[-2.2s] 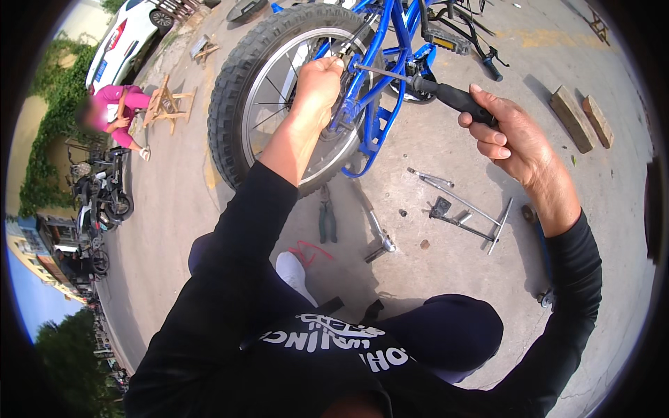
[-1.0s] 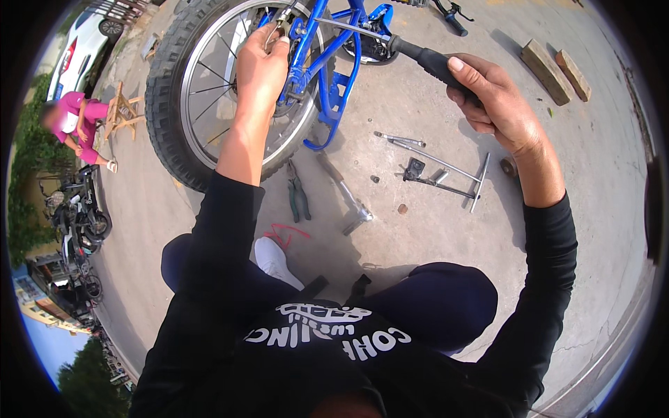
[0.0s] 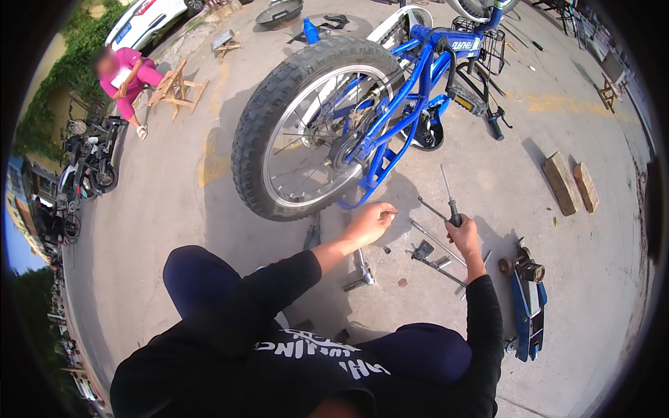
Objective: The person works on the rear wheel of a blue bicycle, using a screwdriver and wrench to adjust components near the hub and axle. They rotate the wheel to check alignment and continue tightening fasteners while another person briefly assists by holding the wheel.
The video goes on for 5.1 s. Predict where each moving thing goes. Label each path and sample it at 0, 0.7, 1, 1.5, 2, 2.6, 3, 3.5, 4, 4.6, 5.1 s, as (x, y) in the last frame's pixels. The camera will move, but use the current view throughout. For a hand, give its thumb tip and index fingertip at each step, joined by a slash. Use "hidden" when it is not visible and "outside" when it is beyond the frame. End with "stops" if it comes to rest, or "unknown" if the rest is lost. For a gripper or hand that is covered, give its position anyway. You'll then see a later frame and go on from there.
black-handled screwdriver: (453, 205) (508, 124) (469, 121) (433, 140) (438, 148) (431, 169) (432, 174) (431, 176) (423, 177) (427, 171) (442, 161)
small silver combination wrench: (433, 209) (303, 129) (276, 110) (165, 93) (199, 78) (203, 83) (193, 80) (186, 74) (216, 68) (210, 73) (241, 77)
left hand: (393, 219)/(397, 214) (437, 167)/(430, 149) (424, 145)/(419, 120) (374, 137)/(371, 116) (373, 122)/(371, 113) (376, 119)/(376, 112) (375, 119)/(373, 111) (374, 119)/(372, 110) (373, 120)/(374, 111) (367, 116)/(371, 114) (362, 115)/(368, 113)
right hand: (446, 225)/(450, 224) (482, 164)/(485, 175) (425, 169)/(437, 172) (388, 166)/(399, 169) (404, 176)/(409, 182) (416, 190)/(422, 200) (419, 195)/(423, 204) (416, 197)/(419, 208) (409, 199)/(413, 211) (424, 197)/(433, 193) (450, 190)/(457, 166)

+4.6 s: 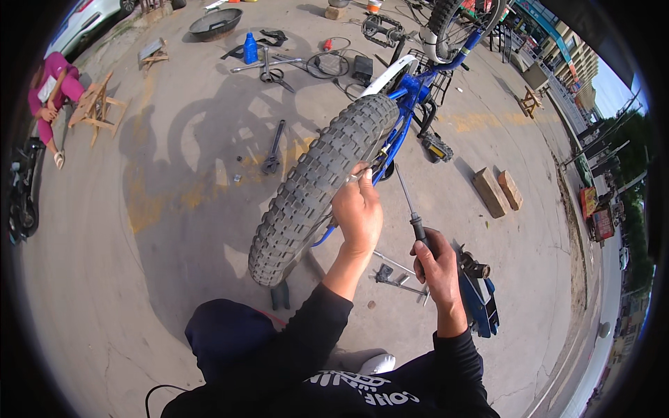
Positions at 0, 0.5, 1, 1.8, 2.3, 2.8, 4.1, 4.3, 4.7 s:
black-handled screwdriver: (415, 218) (425, 208) (423, 206) (431, 196) (431, 197) (432, 194) (432, 198) (436, 188) (434, 195)
small silver combination wrench: (359, 175) (348, 175) (343, 176) (345, 176) (348, 177) (347, 178) (349, 181) stops
right hand: (418, 243)/(418, 235) (433, 232)/(438, 211) (429, 229)/(434, 209) (446, 217)/(442, 196) (443, 215)/(435, 201) (440, 207)/(437, 186) (441, 191)/(438, 220) (434, 202)/(450, 193) (435, 194)/(442, 213)

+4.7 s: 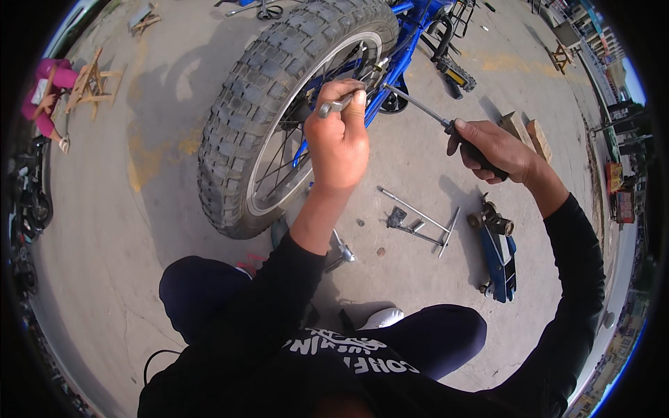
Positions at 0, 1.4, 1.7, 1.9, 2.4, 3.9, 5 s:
black-handled screwdriver: (451, 127) (441, 207) (423, 211) (414, 199) (399, 178) (408, 188) (408, 188)
small silver combination wrench: (341, 102) (344, 96) (371, 71) (380, 65) (410, 76) (381, 184) (428, 194)
left hand: (357, 92)/(359, 88) (354, 83)/(356, 73) (354, 61)/(351, 51) (347, 52)/(351, 46) (340, 40)/(341, 35) (386, 181)/(391, 185) (230, 67)/(232, 69)
right hand: (452, 125)/(461, 151) (441, 207)/(442, 224) (420, 215)/(424, 221) (413, 206)/(420, 206) (402, 189)/(409, 182) (393, 201)/(385, 202) (305, 164)/(344, 151)

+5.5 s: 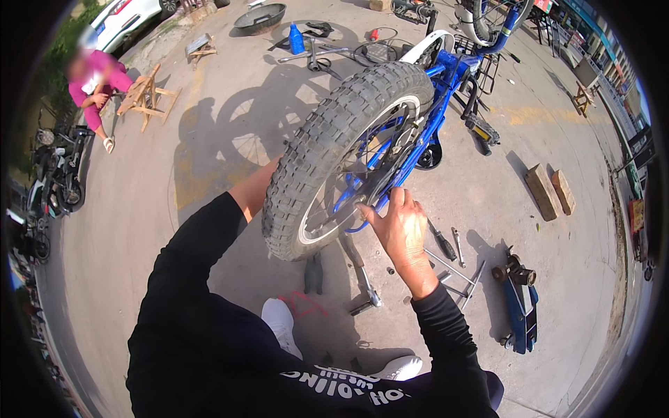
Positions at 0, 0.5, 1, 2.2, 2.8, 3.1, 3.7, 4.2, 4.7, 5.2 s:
bicycle rear wheel with knobby tire: (347, 159) (350, 163) (346, 162) (346, 165) (338, 164) (338, 164) (340, 179) (350, 180) (352, 182) (358, 183)
left hand: (329, 160)/(334, 151) (320, 135)/(326, 122) (337, 136)/(343, 125) (333, 146)/(341, 141) (338, 127)/(349, 127) (351, 126)/(356, 128) (349, 147)/(357, 148) stops
right hand: (360, 209)/(393, 200) (368, 215)/(397, 198) (388, 205)/(397, 195) (390, 197)/(395, 199) (450, 165)/(450, 168) (432, 176)/(430, 187) (423, 196)/(421, 202) (426, 214)/(423, 221) (433, 236)/(430, 245) (437, 243)/(433, 254)

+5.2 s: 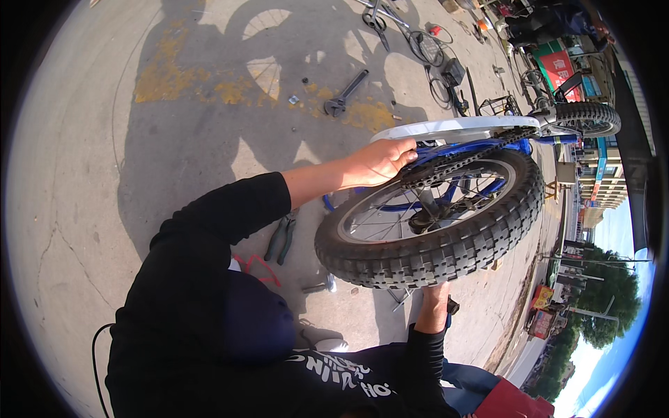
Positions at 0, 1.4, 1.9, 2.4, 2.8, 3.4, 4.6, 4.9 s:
bicycle rear wheel with knobby tire: (431, 217) (431, 206) (444, 194) (444, 194) (436, 183) (441, 187) (408, 191) (432, 216)
black pedal with yellow reflector: (502, 197) (502, 197) (502, 197) (500, 193) (494, 190) (498, 198) (549, 184) (554, 191)
white chain guard: (456, 126) (456, 126) (456, 126) (505, 103) (501, 95) (500, 93) (455, 128) (461, 124)
left hand: (411, 156)/(411, 157) (384, 168)/(380, 171) (488, 113)/(484, 111) (493, 122)/(501, 98) (495, 110)/(500, 95) (503, 116)/(496, 93) (395, 175)/(404, 140) (396, 143)/(402, 114)
right hand: (435, 275)/(425, 280) (430, 230)/(417, 243) (485, 210)/(478, 208) (488, 190)/(506, 195) (491, 190)/(496, 193) (507, 198)/(501, 193) (559, 192)/(567, 192) (495, 246)/(538, 223)

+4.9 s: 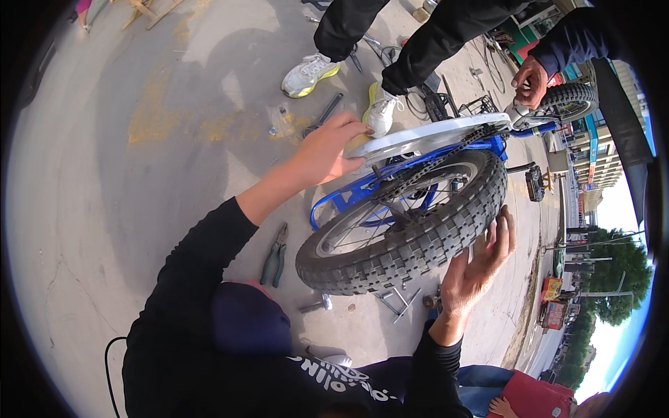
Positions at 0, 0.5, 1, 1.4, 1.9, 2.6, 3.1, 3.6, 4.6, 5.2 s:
bicycle rear wheel with knobby tire: (402, 223) (402, 223) (401, 226) (401, 224) (399, 227) (396, 229) stops
white chain guard: (429, 134) (431, 153) (459, 130) (458, 135) (437, 148) (424, 151) (427, 152) (420, 155) (422, 155) (425, 153)
left hand: (364, 162)/(367, 134) (363, 201)/(365, 201) (412, 188)/(406, 188) (415, 185)/(414, 180) (385, 209)/(386, 195) (377, 208)/(378, 196) (379, 212)/(378, 199) (377, 213)/(373, 202) (373, 199)/(375, 202) (376, 191)/(383, 193)
right hand: (469, 245)/(506, 216) (484, 257)/(517, 239) (458, 252)/(448, 219) (460, 253)/(449, 215) (472, 246)/(463, 206) (454, 233)/(473, 204) stops

